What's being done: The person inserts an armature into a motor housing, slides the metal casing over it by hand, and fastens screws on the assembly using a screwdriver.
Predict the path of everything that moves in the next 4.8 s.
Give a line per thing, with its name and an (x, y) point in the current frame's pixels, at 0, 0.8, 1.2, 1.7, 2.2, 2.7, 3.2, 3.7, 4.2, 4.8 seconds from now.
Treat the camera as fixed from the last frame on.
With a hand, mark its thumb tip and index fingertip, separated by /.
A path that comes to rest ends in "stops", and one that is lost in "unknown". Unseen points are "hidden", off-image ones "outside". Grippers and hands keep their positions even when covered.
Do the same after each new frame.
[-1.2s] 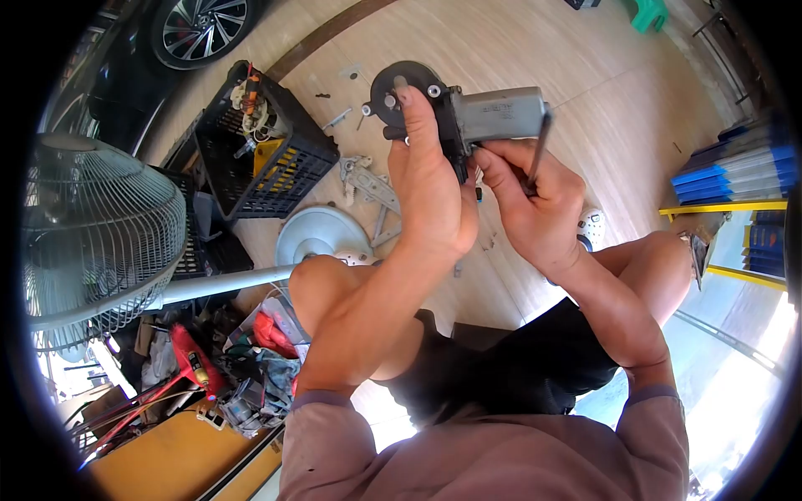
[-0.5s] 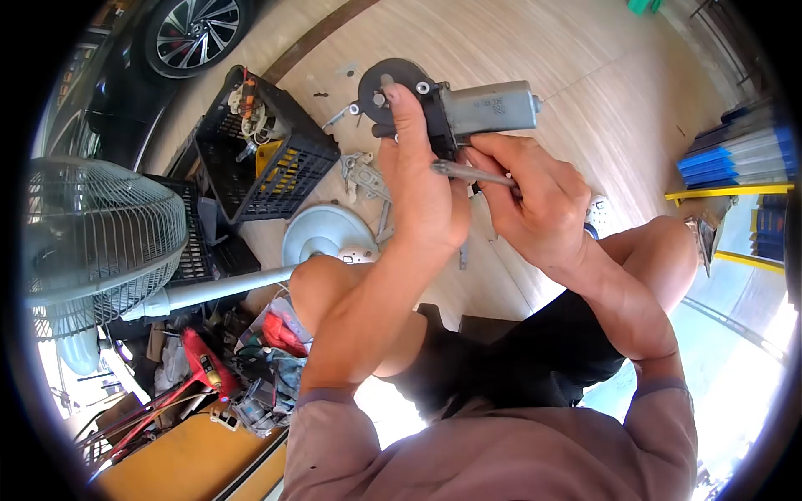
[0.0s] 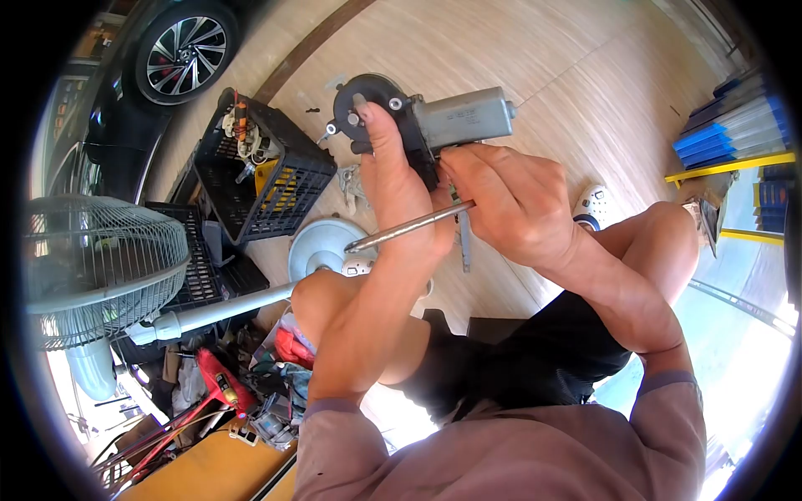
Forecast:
window motor with black gear housing and silver casing: (421, 123) (418, 118) (417, 122) (426, 121) (437, 125) (440, 125) (444, 120) (441, 125) (438, 124) (449, 129)
screwdriver with steel shaft and dark handle: (426, 220) (516, 129) (511, 134) (502, 139) (474, 152) (473, 142) (464, 141) (527, 172) (451, 216) (460, 229)
left hand: (358, 112)/(411, 115) (370, 103)/(403, 103) (368, 106)/(408, 109) (373, 104)/(420, 117) (393, 100)/(436, 124) (403, 99)/(438, 121) (404, 98)/(442, 117) (395, 99)/(431, 113) (396, 100)/(435, 118) (407, 107)/(446, 123)
right hand: (468, 181)/(458, 152) (455, 156)/(457, 142) (455, 160)/(457, 145) (462, 164)/(459, 143) (471, 172)/(457, 149) (461, 164)/(458, 147) (463, 160)/(457, 142) (479, 170)/(469, 153) (485, 182)/(455, 165) (481, 179)/(463, 170)

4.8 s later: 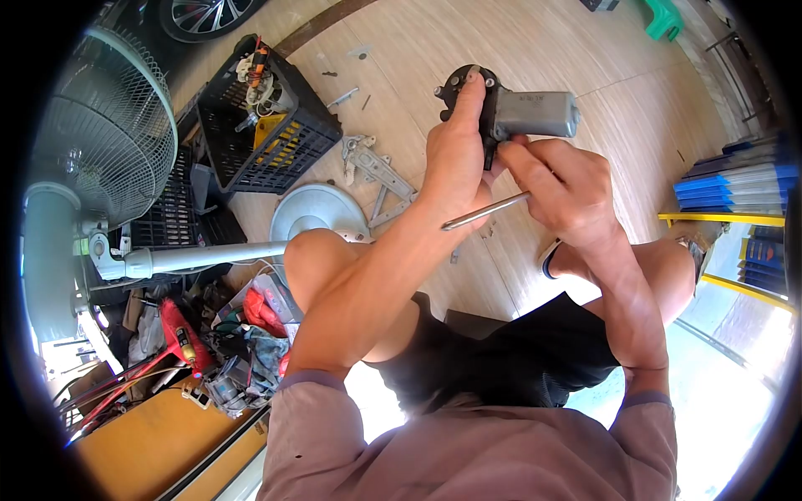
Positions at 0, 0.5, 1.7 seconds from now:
window motor with black gear housing and silver casing: (504, 110) (493, 94) (494, 101)
screwdriver with steel shaft and dark handle: (496, 207) (564, 180) (560, 154)
left hand: (470, 78)/(501, 104) (445, 69)/(485, 88) (443, 66)/(489, 87)
right hand: (524, 163)/(515, 149) (534, 141)/(536, 122) (517, 144)/(519, 131)

